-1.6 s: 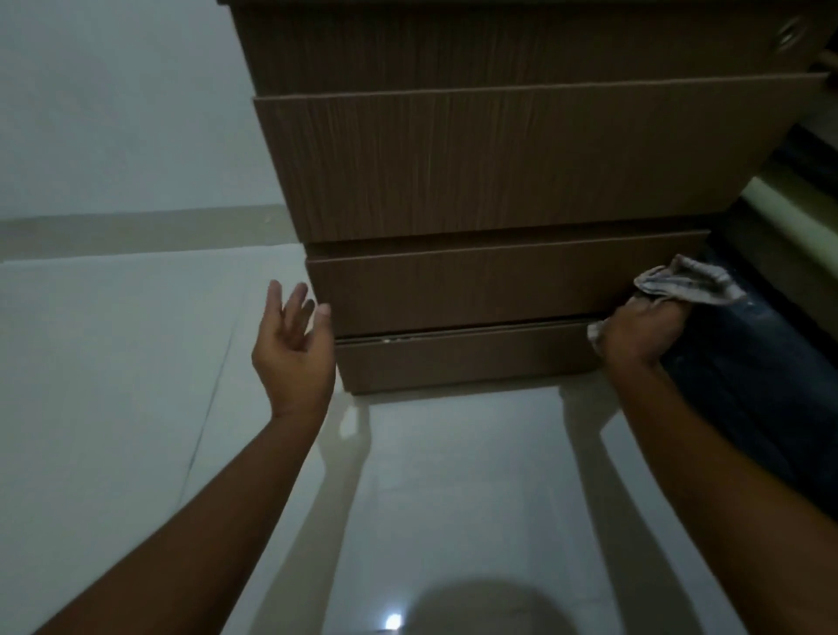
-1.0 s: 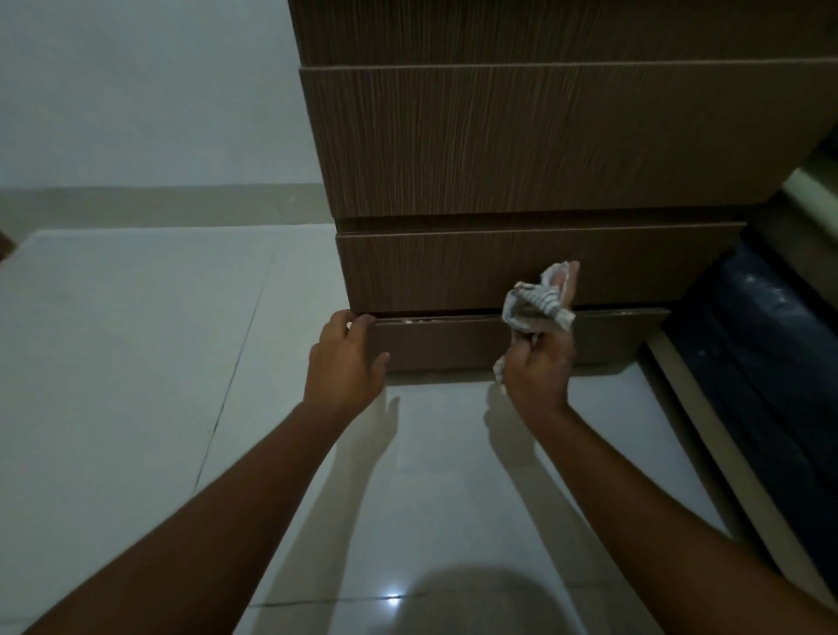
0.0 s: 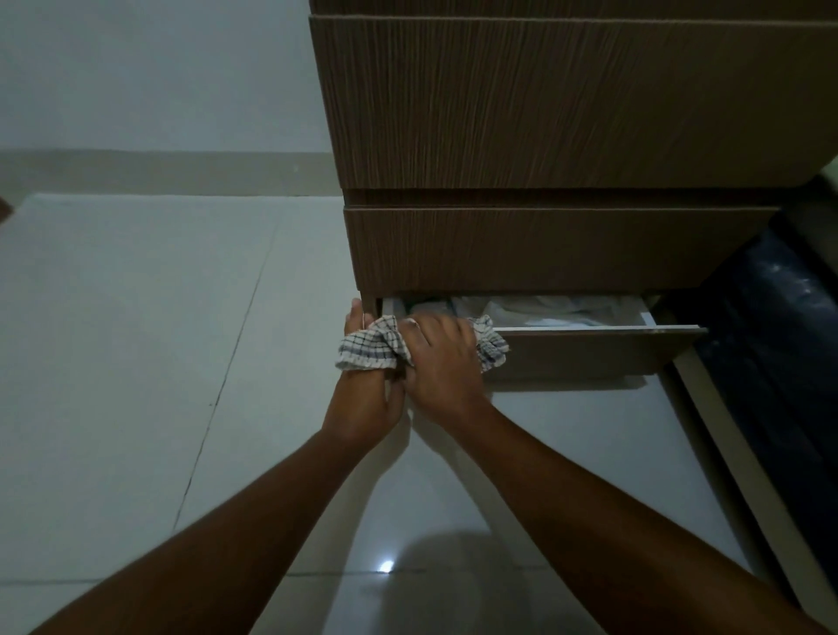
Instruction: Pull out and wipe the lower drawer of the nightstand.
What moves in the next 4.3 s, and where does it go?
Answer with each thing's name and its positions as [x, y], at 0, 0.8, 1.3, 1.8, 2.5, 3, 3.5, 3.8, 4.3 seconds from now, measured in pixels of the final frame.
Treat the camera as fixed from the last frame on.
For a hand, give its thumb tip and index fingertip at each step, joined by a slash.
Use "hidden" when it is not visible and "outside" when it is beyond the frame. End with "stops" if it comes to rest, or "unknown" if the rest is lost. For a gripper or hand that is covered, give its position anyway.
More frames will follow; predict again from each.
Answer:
checkered cloth: [393, 342] [646, 327] [594, 264] [414, 337] [617, 329] [701, 255] [448, 324] [452, 326] [443, 357]
wooden nightstand drawer: [526, 351] [524, 354] [525, 349] [532, 347] [517, 354] [511, 351] [517, 325] stops
left hand: [404, 367]/[385, 324] [391, 348]/[369, 309] [391, 345]/[371, 308] [388, 348]/[359, 305] [386, 355]/[372, 316] [370, 337]/[363, 325] [374, 306]/[360, 310] stops
right hand: [403, 360]/[406, 327] [647, 353]/[644, 330] [592, 288]/[598, 256] [423, 349]/[421, 323] [622, 348]/[612, 326] [701, 285]/[706, 261] [476, 344]/[462, 327] [477, 325]/[476, 319] [505, 337]/[491, 341]

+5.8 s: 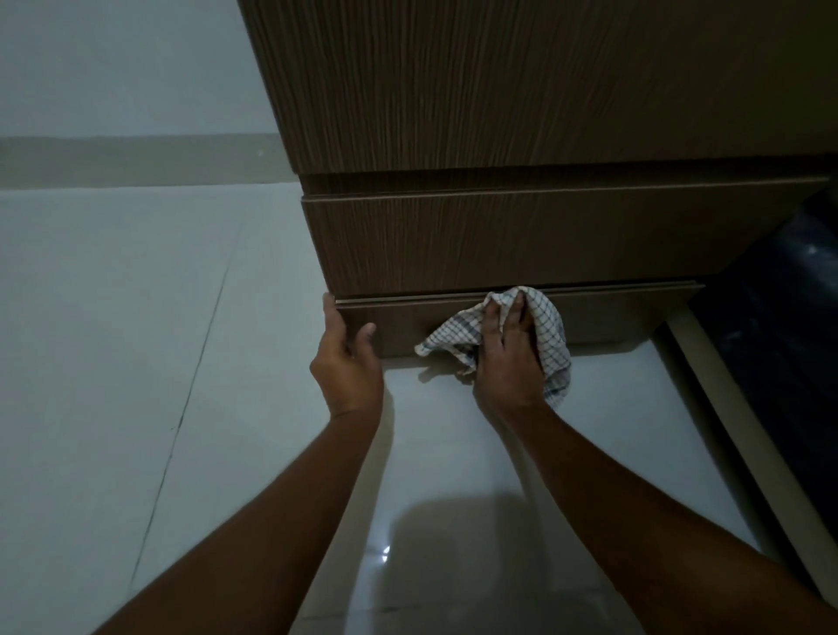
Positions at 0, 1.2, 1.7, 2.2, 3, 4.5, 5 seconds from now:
checkered cloth: [511, 333] hidden [466, 353] [516, 354] [597, 357] [498, 354] [481, 398]
left hand: [363, 324]/[324, 292] [351, 314]/[339, 292] [351, 316]/[334, 293] [354, 316]/[333, 300] [435, 364]/[440, 359] [474, 325]/[499, 323] [453, 353]/[463, 334]

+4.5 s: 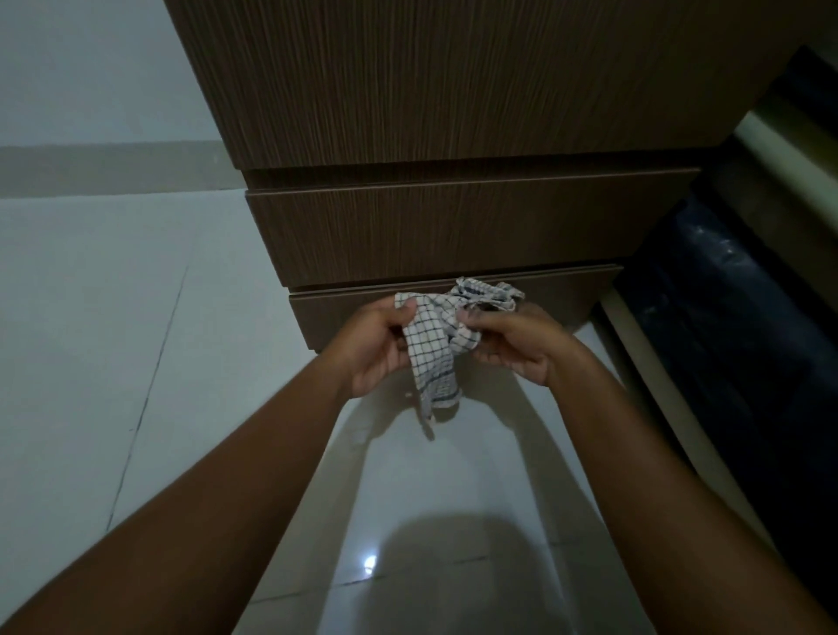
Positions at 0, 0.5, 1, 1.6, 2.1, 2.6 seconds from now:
checkered cloth: [441, 334] [428, 376] [420, 341] outside outside outside
left hand: [417, 308]/[440, 305] [399, 335]/[409, 317] [399, 309]/[399, 302] outside outside outside
right hand: [456, 319]/[454, 311] [501, 332]/[499, 296] [464, 308]/[462, 304] outside outside outside

